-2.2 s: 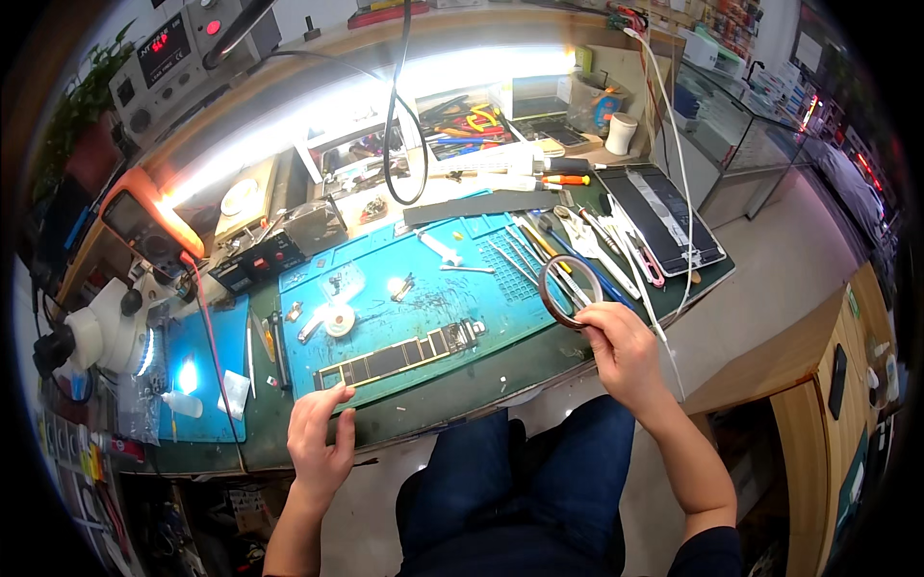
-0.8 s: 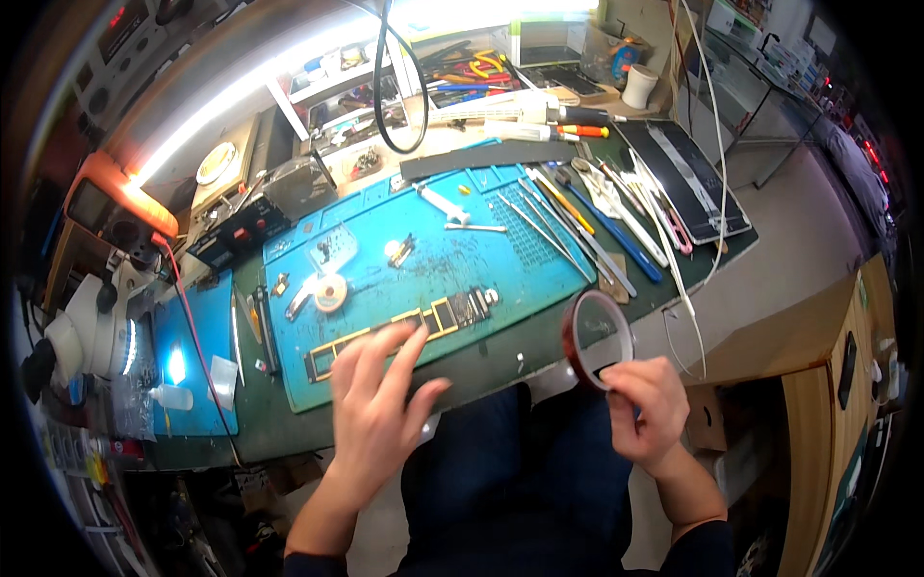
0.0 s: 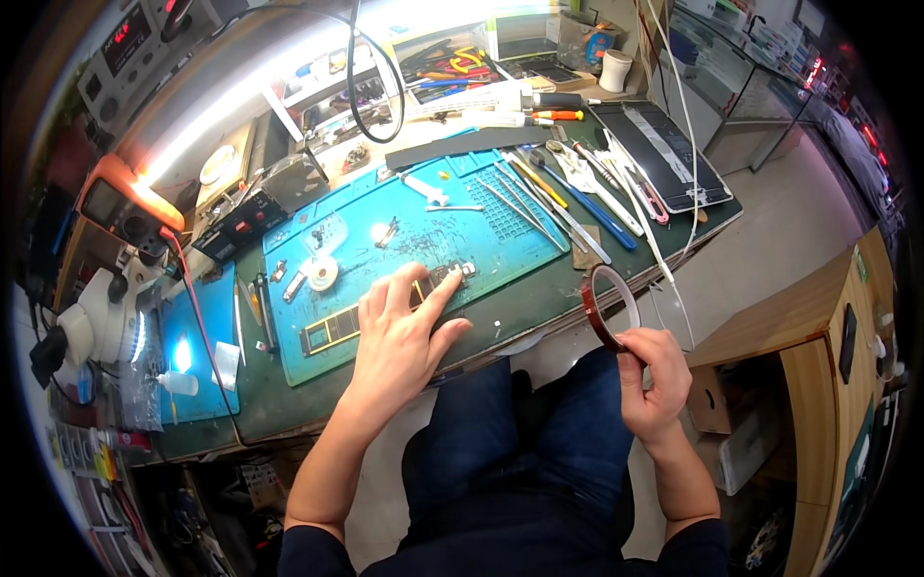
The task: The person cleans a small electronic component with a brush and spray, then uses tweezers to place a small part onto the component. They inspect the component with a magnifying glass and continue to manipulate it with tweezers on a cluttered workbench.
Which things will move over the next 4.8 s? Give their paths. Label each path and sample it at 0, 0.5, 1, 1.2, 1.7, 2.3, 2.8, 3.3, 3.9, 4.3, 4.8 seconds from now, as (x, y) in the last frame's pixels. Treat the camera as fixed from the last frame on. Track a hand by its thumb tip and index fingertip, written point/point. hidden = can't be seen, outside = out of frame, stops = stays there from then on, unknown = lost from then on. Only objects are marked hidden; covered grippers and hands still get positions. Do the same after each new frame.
roll of amber polyimide tape: (611, 307) (606, 303) (604, 307) (603, 309) (604, 309) (598, 312) (599, 313) (605, 312) (602, 308) (607, 307) (568, 264)
long black circuit board with gold edges: (387, 309) (387, 309) (387, 309) (387, 309) (387, 309) (387, 309) (390, 302) (386, 292) (382, 295) (388, 289) (386, 289)
left hand: (458, 326)/(454, 278) (417, 308)/(422, 293) (448, 308)/(437, 259) (449, 314)/(441, 264) (428, 325)/(433, 288) (446, 333)/(443, 289) (408, 307)/(407, 283) (398, 277)/(396, 262) (433, 300)/(447, 260) (398, 291)/(399, 268) (401, 299)/(398, 263)

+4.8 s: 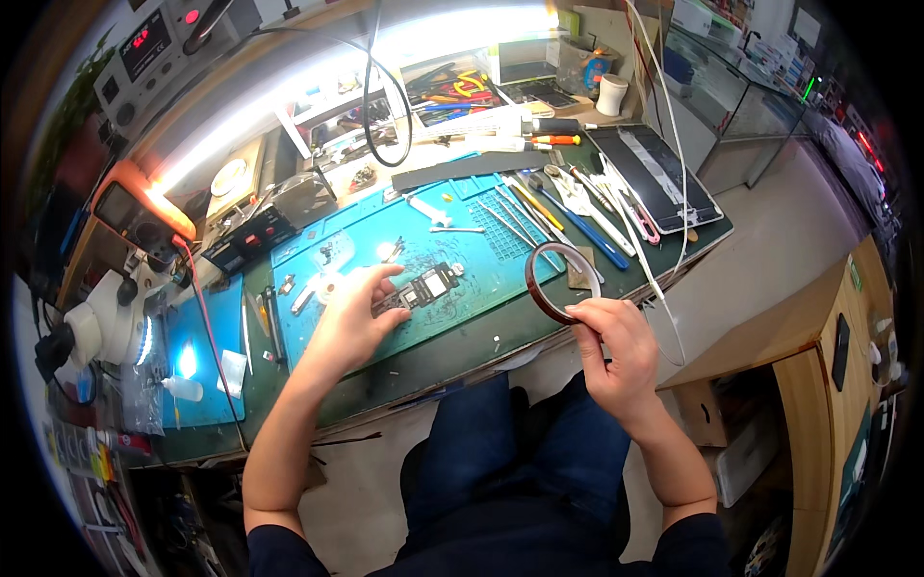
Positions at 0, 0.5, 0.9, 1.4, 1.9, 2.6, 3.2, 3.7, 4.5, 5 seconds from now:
roll of amber polyimide tape: (563, 283) (571, 292) (545, 329) (488, 420) (507, 452) (533, 420) (567, 398) (578, 439) (635, 426) (828, 370)
long black circuit board with gold edges: (391, 304) (390, 316) (386, 326) (386, 326) (386, 326) (386, 326) (386, 326) (386, 326) hidden hidden
pink-handled snips: (640, 218) (640, 218) (640, 218) (640, 218) (634, 209) (660, 219) (635, 404) (625, 445) (676, 412) (858, 376)
left hand: (405, 314)/(403, 280) (403, 317)/(417, 298) (452, 352)/(465, 334) (468, 437)/(465, 421) (493, 465)/(487, 451) (507, 432)/(504, 418) (540, 408)/(543, 390) (562, 450)/(569, 424) (618, 428)/(619, 421) (827, 364)/(829, 357)
right hand: (579, 325)/(578, 310) (585, 334)/(584, 320) (553, 376)/(548, 362) (613, 335)/(610, 317) (643, 225)/(641, 220) (645, 239)/(648, 223) (594, 397)/(587, 377) (589, 442)/(588, 432) (648, 420)/(638, 421) (835, 379)/(823, 383)

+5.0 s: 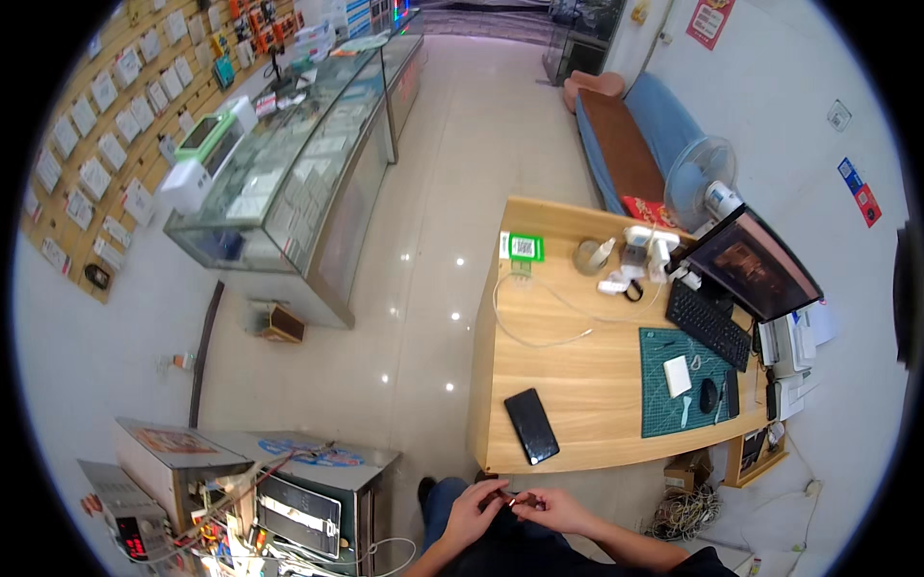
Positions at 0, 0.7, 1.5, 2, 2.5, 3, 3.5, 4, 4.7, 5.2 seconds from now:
roll of amber polyimide tape: (507, 501) (474, 231) (449, 91) (447, 53) (456, 31) (456, 16) (442, 9) (438, 9) (478, 14) (491, 39)
pink-handled snips: (536, 503) (480, 226) (447, 79) (445, 43) (458, 22) (456, 9) (443, 3) (438, 3) (471, 8) (479, 29)
left hand: (500, 501)/(503, 485) (454, 231)/(454, 208) (433, 92)/(435, 79) (438, 55)/(437, 48) (449, 33)/(449, 28) (451, 17)/(449, 16) (437, 10)/(436, 11) (434, 10)/(432, 11) (482, 12)/(488, 11) (497, 38)/(499, 40)
right hand: (514, 512)/(510, 508) (460, 247)/(466, 241) (443, 97)/(440, 92) (445, 55)/(442, 54) (453, 30)/(453, 31) (455, 18)/(454, 18) (444, 9)/(444, 11) (439, 9)/(439, 10) (470, 16)/(473, 18) (481, 39)/(484, 41)

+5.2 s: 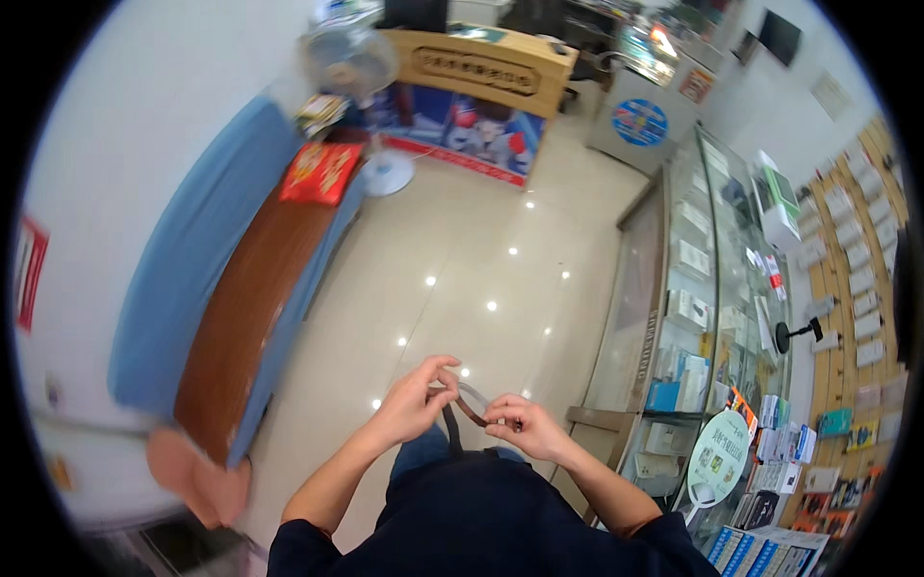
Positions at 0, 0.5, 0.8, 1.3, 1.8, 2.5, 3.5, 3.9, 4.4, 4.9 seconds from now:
roll of amber polyimide tape: (469, 404) (626, 180) (639, 103) (641, 55) (620, 32) (624, 43) (636, 47) stops
pink-handled snips: (513, 424) (645, 204) (656, 120) (655, 67) (641, 61) (614, 49) (633, 46) stops
left hand: (454, 394)/(460, 366) (614, 171)/(622, 165) (628, 96)/(633, 92) (634, 49)/(637, 49) (615, 30)/(619, 29) (626, 41)/(631, 43) (639, 46)/(643, 46) stops
right hand: (489, 430)/(485, 419) (625, 206)/(622, 200) (642, 121)/(639, 117) (643, 67)/(642, 65) (635, 61)/(635, 62) (610, 50)/(613, 53) (633, 47)/(636, 50) stops

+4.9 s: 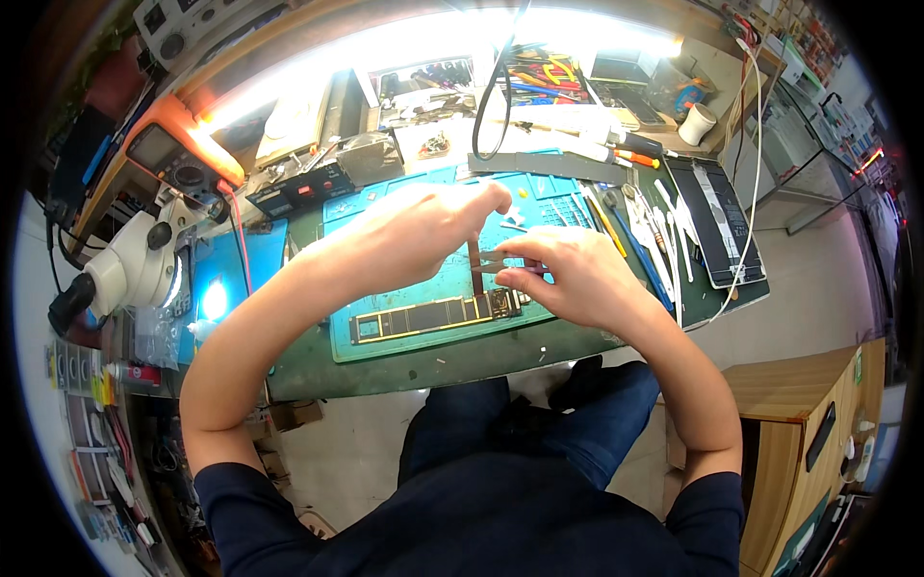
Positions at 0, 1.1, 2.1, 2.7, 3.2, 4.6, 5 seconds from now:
roll of amber polyimide tape: (475, 267) (483, 246) (633, 187) stops
pink-handled snips: (513, 264) (520, 251) (657, 196) (654, 185) stops
long silver tweezers: (586, 251) (586, 251) (586, 251) (607, 276) (589, 281) (582, 307) (584, 306)
small cut piece of amber tape: hidden (473, 242) (463, 288) (465, 301) (493, 301) (504, 307) (505, 307)
left hand: (465, 231)/(494, 205) (466, 230)/(483, 199) (450, 297)/(447, 265) (459, 316)/(455, 290) (481, 322)/(492, 298) (502, 335)/(507, 311) (523, 337)/(525, 317)
right hand: (505, 281)/(509, 256) (514, 266)/(523, 246) (648, 198)/(659, 183) (604, 265)/(582, 241) (560, 292)/(542, 277) (545, 314)/(538, 298) (548, 318)/(542, 301)

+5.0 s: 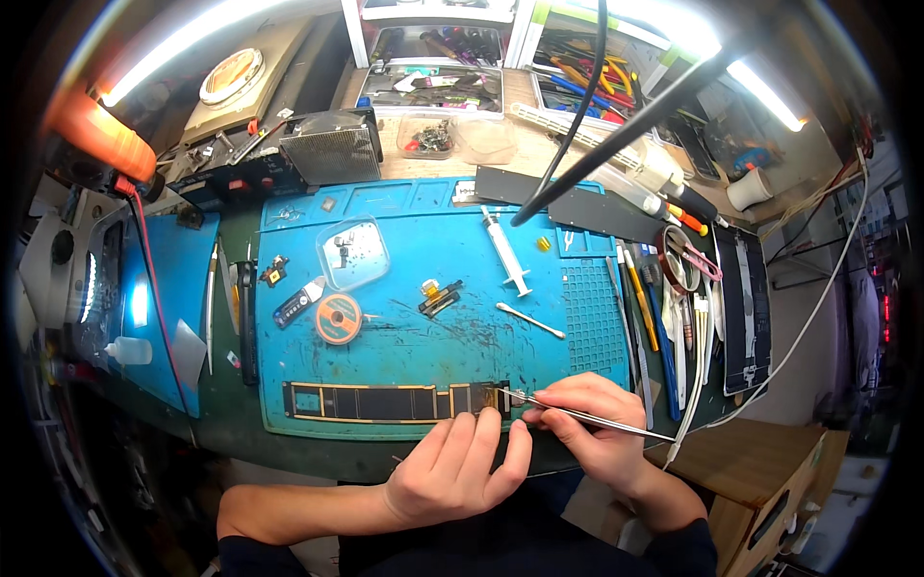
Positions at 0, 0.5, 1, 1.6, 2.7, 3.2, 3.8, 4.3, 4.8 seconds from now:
left hand: (505, 437)/(514, 424) (509, 438)/(520, 427) (508, 440)/(519, 426) (507, 440)/(520, 423) (506, 434)/(522, 422) (489, 437)/(503, 419) (472, 438)/(493, 424) (466, 432)/(493, 410) (447, 426)/(494, 395)

